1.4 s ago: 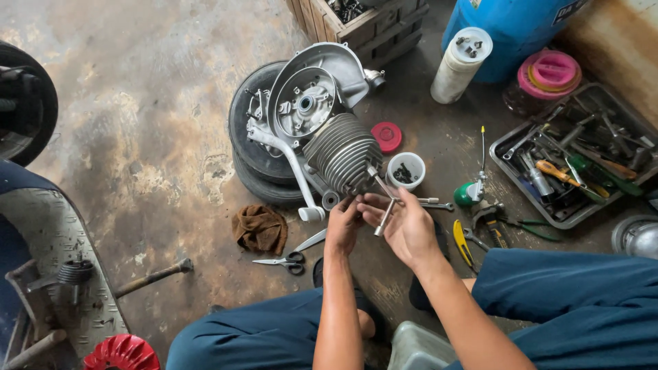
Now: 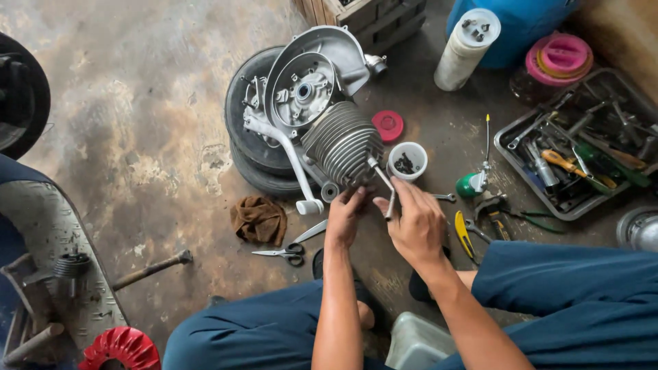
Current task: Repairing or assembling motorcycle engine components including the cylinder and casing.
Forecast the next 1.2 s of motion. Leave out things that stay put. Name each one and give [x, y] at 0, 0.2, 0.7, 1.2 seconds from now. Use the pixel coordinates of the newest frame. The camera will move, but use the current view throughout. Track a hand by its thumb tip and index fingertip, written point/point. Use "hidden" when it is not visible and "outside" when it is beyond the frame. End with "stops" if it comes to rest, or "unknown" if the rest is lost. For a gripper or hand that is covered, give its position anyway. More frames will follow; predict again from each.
silver Y-shaped socket wrench: [392, 190] [391, 186] [392, 191] [405, 190]
right hand: [373, 203]/[393, 178] [387, 188]/[383, 189] [399, 183]/[379, 193] [405, 192]/[399, 194]

